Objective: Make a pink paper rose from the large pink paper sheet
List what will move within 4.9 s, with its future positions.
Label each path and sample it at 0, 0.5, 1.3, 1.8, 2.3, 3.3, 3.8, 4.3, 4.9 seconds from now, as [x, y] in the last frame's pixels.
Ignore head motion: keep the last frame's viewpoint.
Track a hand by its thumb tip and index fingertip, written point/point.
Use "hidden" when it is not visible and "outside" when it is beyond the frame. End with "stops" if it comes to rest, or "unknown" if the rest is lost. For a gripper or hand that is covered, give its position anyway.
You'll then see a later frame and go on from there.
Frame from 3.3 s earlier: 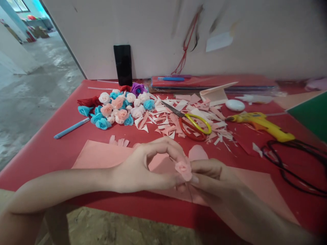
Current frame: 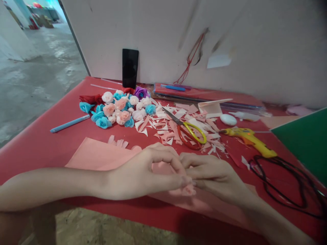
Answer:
pink paper rose on a wire stem: [189, 189] [208, 152] [204, 153] [209, 148] [194, 151] [184, 163] [182, 164] [180, 165] [186, 179]
left hand: [192, 178]/[187, 189] [179, 155]/[190, 158] [179, 152]/[175, 154] [166, 131]/[172, 143] [169, 147]/[170, 149] [178, 167]/[184, 166] [179, 168]/[182, 165] [180, 171]/[181, 170] [179, 184]/[189, 185]
right hand: [188, 183]/[176, 189] [200, 155]/[197, 162] [197, 155]/[196, 156] [200, 151]/[199, 151] [188, 154]/[183, 150] [178, 166]/[174, 175] [177, 169]/[176, 176] [177, 172]/[175, 175] [182, 188]/[185, 199]

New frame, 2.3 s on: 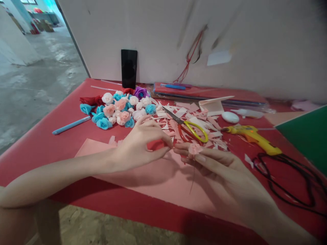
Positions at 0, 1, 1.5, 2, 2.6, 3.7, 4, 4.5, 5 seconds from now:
pink paper rose on a wire stem: [195, 150] [184, 163] [182, 163] [180, 164] [186, 178] [199, 178] [220, 157] [203, 156] [198, 171]
left hand: [169, 146]/[170, 149] [179, 166]/[184, 165] [179, 167]/[182, 165] [180, 170]/[181, 170] [180, 183]/[189, 184] [180, 166]/[186, 170] [179, 153]/[188, 150] [181, 153]/[179, 152] [180, 156]/[187, 156]
right hand: [188, 153]/[183, 149] [179, 166]/[174, 174] [178, 168]/[177, 175] [178, 171]/[175, 174] [182, 187]/[185, 198] [197, 188]/[196, 199] [212, 162]/[211, 169] [193, 162]/[193, 157] [188, 167]/[184, 168]

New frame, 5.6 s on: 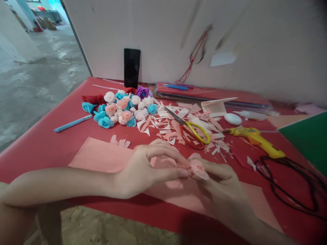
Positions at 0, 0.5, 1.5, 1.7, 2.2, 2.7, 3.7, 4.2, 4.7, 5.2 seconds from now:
pink paper rose on a wire stem: [199, 169] [195, 172] [194, 177] [193, 179] [187, 177] [187, 172] [185, 169] [185, 169] [190, 159] [186, 164]
left hand: [189, 174]/[188, 167] [189, 172]/[189, 172] [187, 178]/[200, 173] [186, 180]/[196, 176] [182, 178]/[185, 172] [182, 176]/[182, 169] [183, 172]/[185, 168] [182, 173]/[186, 165] [176, 161]/[189, 162] [184, 169]/[186, 165]
right hand: [184, 168]/[176, 172] [182, 172]/[181, 182] [188, 168]/[183, 176] [188, 171]/[184, 182] [190, 172]/[182, 181] [187, 169]/[181, 174] [185, 166]/[190, 168] [184, 166]/[185, 172] [181, 162]/[182, 178] [178, 168]/[176, 175]

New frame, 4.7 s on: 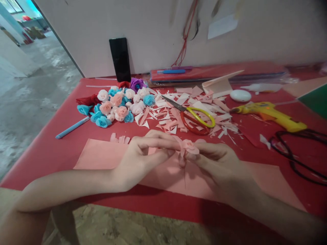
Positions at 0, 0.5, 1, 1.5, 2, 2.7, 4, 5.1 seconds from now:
pink paper rose on a wire stem: [189, 148] [185, 154] [185, 155] [181, 156] [179, 163] [173, 175] [180, 167] [202, 180]
left hand: [174, 152]/[187, 151] [183, 159]/[184, 155] [183, 161]/[182, 157] [182, 162]/[179, 161] [181, 170]/[178, 165] [179, 175]/[176, 176] [183, 172]/[178, 169] [192, 175]/[188, 178]
right hand: [180, 152]/[183, 168] [177, 158]/[177, 166] [176, 158]/[176, 163] [176, 163]/[179, 164] [184, 167]/[184, 178] [182, 177]/[182, 192] [176, 168]/[183, 184] [191, 174]/[193, 190]

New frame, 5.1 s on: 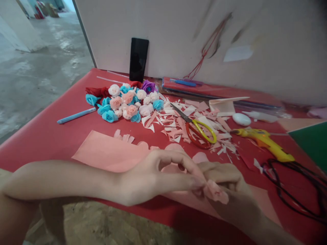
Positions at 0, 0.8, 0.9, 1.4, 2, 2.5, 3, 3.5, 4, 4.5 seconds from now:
pink paper rose on a wire stem: [216, 192] [215, 187] [216, 187] [215, 176] [214, 184] [215, 189] [214, 174] [210, 177] [209, 179] [213, 179]
left hand: [206, 185]/[203, 188] [208, 189]/[201, 191] [207, 187]/[201, 189] [206, 181]/[197, 182] [209, 185]/[200, 187] [205, 183]/[200, 188] [203, 178]/[199, 186] [201, 178]/[199, 185] [198, 178]/[197, 184] [198, 171]/[194, 174]
right hand: [203, 185]/[203, 200] [201, 182]/[200, 190] [201, 183]/[201, 192] [202, 175]/[195, 190] [200, 179]/[196, 192] [203, 186]/[202, 197] [203, 172]/[204, 183] [200, 171]/[202, 182] [198, 173]/[201, 182] [203, 174]/[202, 187]

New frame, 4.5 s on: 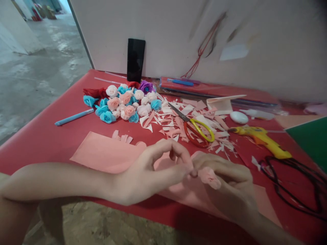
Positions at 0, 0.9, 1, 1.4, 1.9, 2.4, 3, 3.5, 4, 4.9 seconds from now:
pink paper rose on a wire stem: [209, 178] [205, 179] [203, 181] [206, 185] [204, 179] [192, 166] [184, 170] hidden hidden hidden
left hand: [194, 170]/[190, 173] [196, 175]/[193, 183] [195, 175]/[191, 183] [197, 178]/[192, 186] [193, 174]/[191, 169] [189, 170]/[188, 164] [185, 172]/[193, 168] [177, 172]/[184, 170] [176, 177]/[179, 174] [182, 168]/[177, 176]
right hand: [199, 173]/[199, 186] [197, 176]/[190, 183] [193, 175]/[189, 182] [194, 179]/[189, 185] [197, 176]/[192, 182] [189, 168]/[190, 174] [208, 175]/[194, 191] [194, 178]/[190, 198] [201, 176]/[188, 192] [187, 172]/[184, 182]

